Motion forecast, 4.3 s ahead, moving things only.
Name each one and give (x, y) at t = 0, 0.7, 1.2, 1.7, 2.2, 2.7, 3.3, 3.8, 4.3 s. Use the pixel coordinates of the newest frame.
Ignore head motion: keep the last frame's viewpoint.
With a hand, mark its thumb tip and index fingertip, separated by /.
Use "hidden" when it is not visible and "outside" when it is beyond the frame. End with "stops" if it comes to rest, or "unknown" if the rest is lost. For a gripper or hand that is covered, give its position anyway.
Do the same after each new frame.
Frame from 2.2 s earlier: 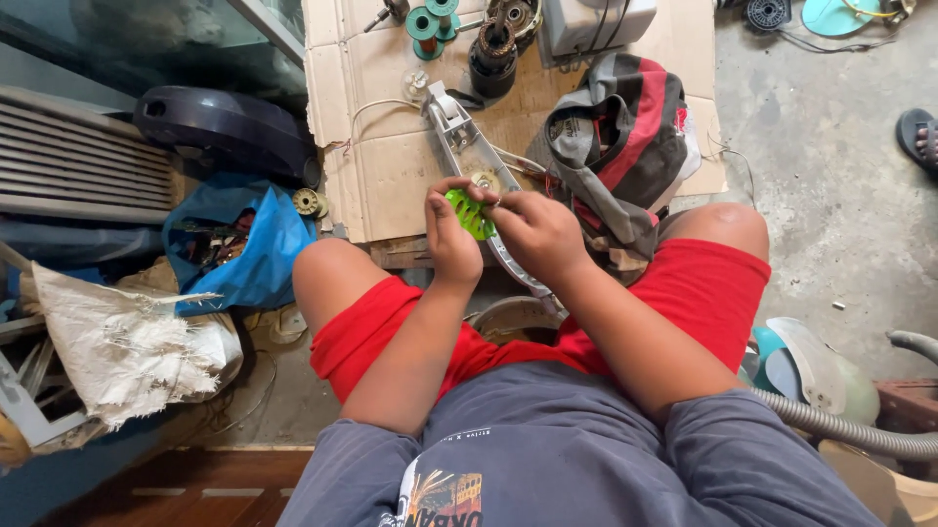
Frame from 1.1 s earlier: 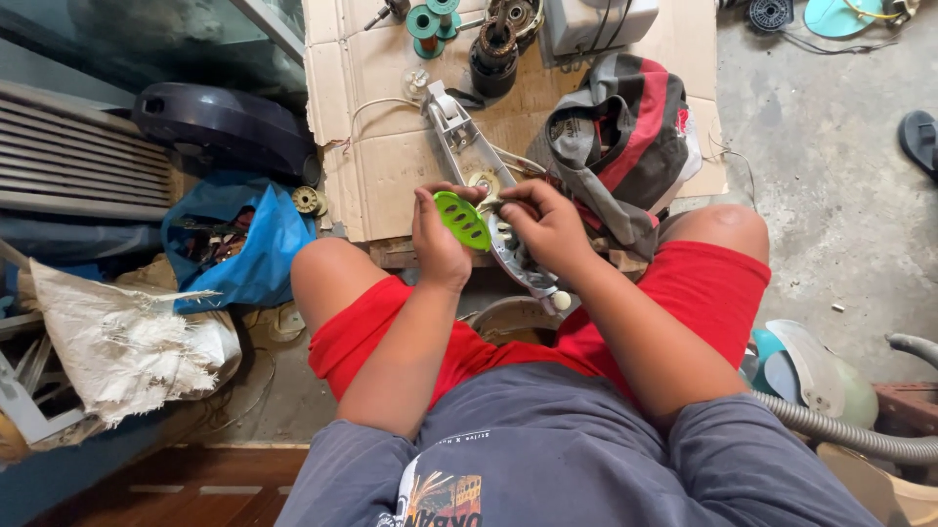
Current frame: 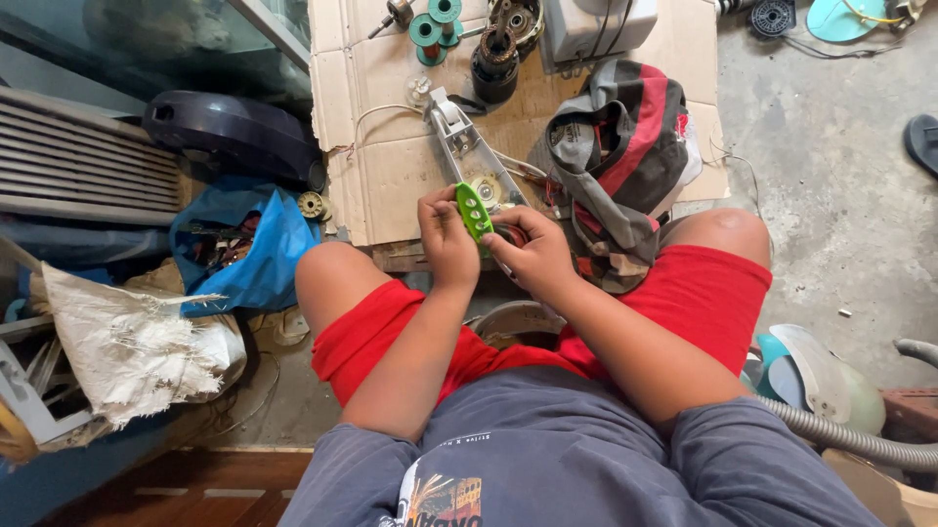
green oval slotted switch cover: (473, 211) (473, 217) (501, 226) (498, 227) (494, 225) (485, 217) (472, 215) (470, 212) (421, 201)
push-button switch assembly with wires: (494, 224) (506, 220) (515, 218) hidden hidden hidden (497, 210) (499, 212) (510, 226)
left hand: (435, 197)/(450, 190) (446, 201)/(479, 176) (482, 208)/(506, 188) (472, 214)/(501, 197) (485, 213)/(510, 198) (464, 204)/(491, 183) (446, 201)/(472, 178) (443, 202)/(470, 179) (381, 187)/(410, 156)
right hand: (485, 243)/(491, 227) (488, 215)/(488, 210) (516, 191)/(516, 189) (508, 201)/(506, 200) (512, 197)/(512, 193) (487, 227)/(484, 224) (485, 241)/(482, 238) (481, 243)/(476, 238) (524, 199)/(522, 198)

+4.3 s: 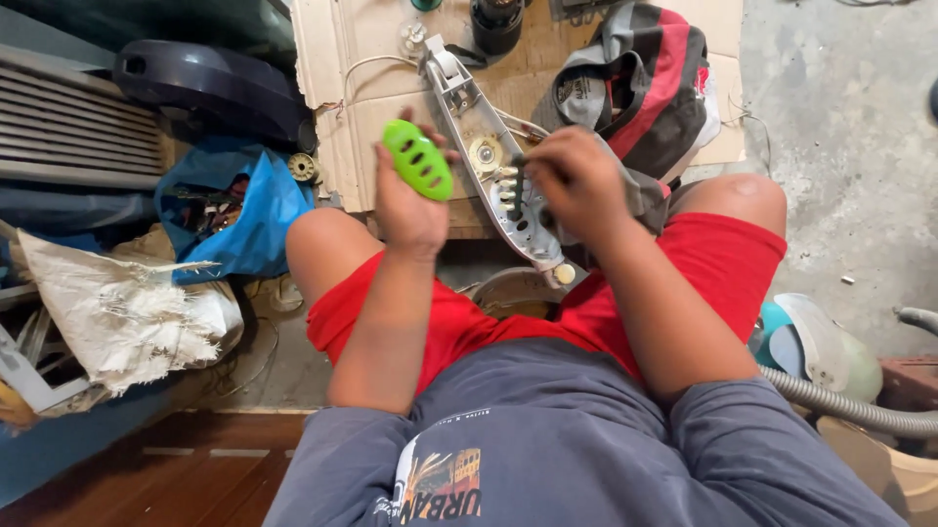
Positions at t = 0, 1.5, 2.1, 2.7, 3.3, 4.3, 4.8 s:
green oval slotted switch cover: (418, 160) (440, 172) stops
push-button switch assembly with wires: (513, 189) (522, 181) (510, 156) (453, 157) (441, 162) (406, 155) (409, 136)
grey, black and red striped cloth: (630, 105) (658, 126) (650, 124) (647, 105) (638, 105) (627, 114) (654, 126)
left hand: (373, 143)/(406, 108) (530, 179)/(521, 166) (504, 149)/(497, 129) (426, 124)/(426, 116) (415, 143)/(416, 129) (369, 135)/(380, 113) (370, 122)/(374, 100)
right hand: (530, 159)/(527, 157) (695, 80)/(697, 74) (649, 104)/(651, 94) (554, 151)/(561, 107) (545, 80)/(540, 86) (534, 180)/(562, 59) (736, 91)/(730, 65)

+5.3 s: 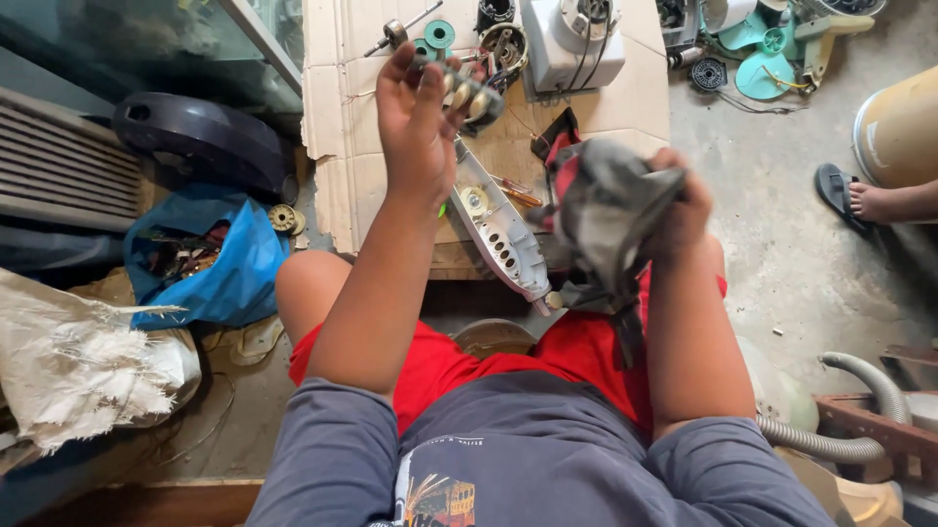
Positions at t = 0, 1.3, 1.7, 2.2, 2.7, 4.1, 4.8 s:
push-button switch assembly with wires: (459, 89) (404, 168) (370, 172) (357, 171) (359, 190) (414, 232) (434, 241)
grey, black and red striped cloth: (608, 212) (558, 226) stops
left hand: (431, 79)/(412, 49) (352, 143)/(353, 116) (318, 147)/(323, 122) (302, 151)/(313, 126) (311, 158)/(325, 136) (413, 204)/(390, 193) (460, 228)/(460, 222)
right hand: (676, 173)/(663, 174) (467, 180)/(454, 143) (500, 154)/(492, 153) (543, 135)/(526, 123) (549, 124)/(548, 112) (453, 238)/(456, 219) (474, 232)/(468, 224)

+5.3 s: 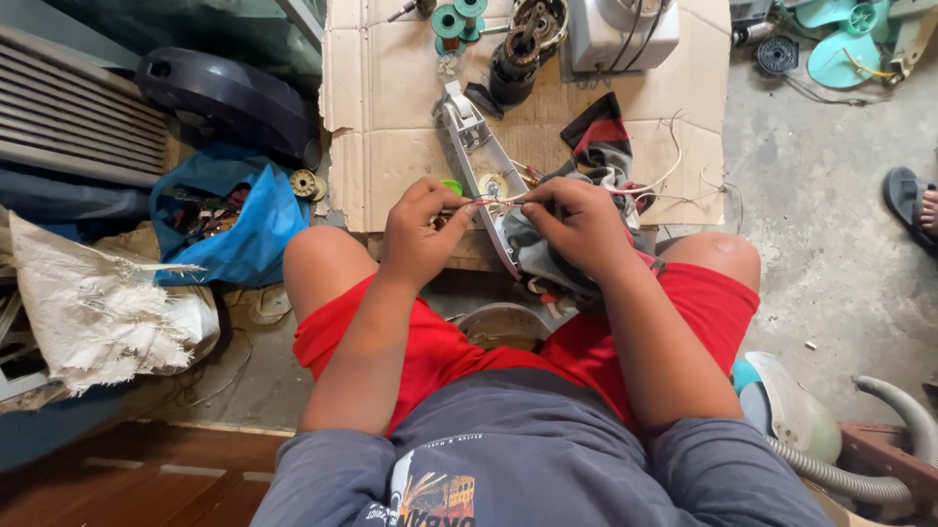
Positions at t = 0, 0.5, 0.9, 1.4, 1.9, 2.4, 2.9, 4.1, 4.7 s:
push-button switch assembly with wires: (444, 220) (453, 219) (462, 220) (468, 224) (463, 224) (465, 225) (478, 229) hidden hidden
left hand: (472, 208)/(470, 205) (487, 210)/(480, 204) (498, 213)/(489, 207) (501, 217)/(495, 212) (500, 218)/(496, 211) (494, 215)/(495, 212) (497, 209)/(494, 210) (504, 212)/(502, 209) (511, 215)/(505, 214)
right hand: (531, 205)/(526, 199) (523, 202)/(520, 196) (529, 211)/(510, 207) (510, 222)/(507, 214) (516, 225)/(514, 222) (520, 216)/(523, 210) (515, 215)/(522, 209) (524, 208)/(519, 206) (524, 220)/(521, 215)

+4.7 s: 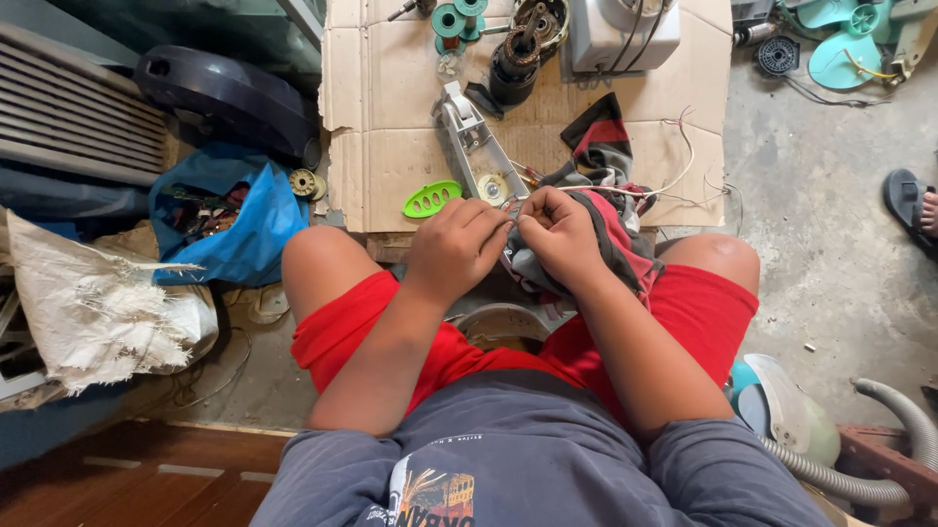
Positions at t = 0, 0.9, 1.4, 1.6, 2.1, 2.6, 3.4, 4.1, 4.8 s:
left hand: (511, 218)/(506, 217) (508, 220)/(505, 217) (503, 214)/(501, 214) (505, 216)/(502, 213) (495, 209)/(497, 210) (467, 191)/(474, 194) (461, 188)/(466, 188) stops
right hand: (524, 222)/(521, 217) (525, 227)/(525, 219) (518, 225)/(517, 221) (521, 219)/(523, 208) (534, 209)/(530, 206) (526, 231)/(520, 223) (535, 171)/(531, 156) (405, 98)/(407, 101) (475, 143)/(476, 129)

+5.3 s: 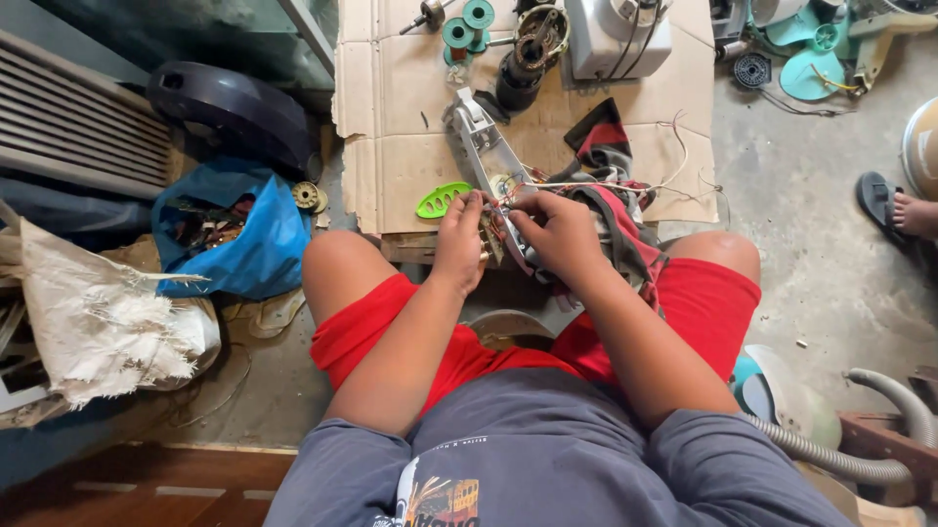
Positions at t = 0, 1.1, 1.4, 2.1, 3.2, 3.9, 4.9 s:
push-button switch assembly with wires: (491, 239) (500, 250) (499, 251) (502, 250) (498, 227) (523, 250) (518, 221)
left hand: (474, 191)/(483, 196) (506, 220)/(501, 210) (506, 216)/(502, 207) (504, 213)/(503, 203) (511, 212)/(507, 210) (524, 237)/(530, 241) (526, 222)/(533, 216)
right hand: (515, 221)/(518, 211) (522, 217)/(521, 209) (521, 221)/(518, 212) (519, 220)/(521, 212) (524, 221)/(521, 212) (549, 232)/(548, 229) (539, 224)/(537, 222)

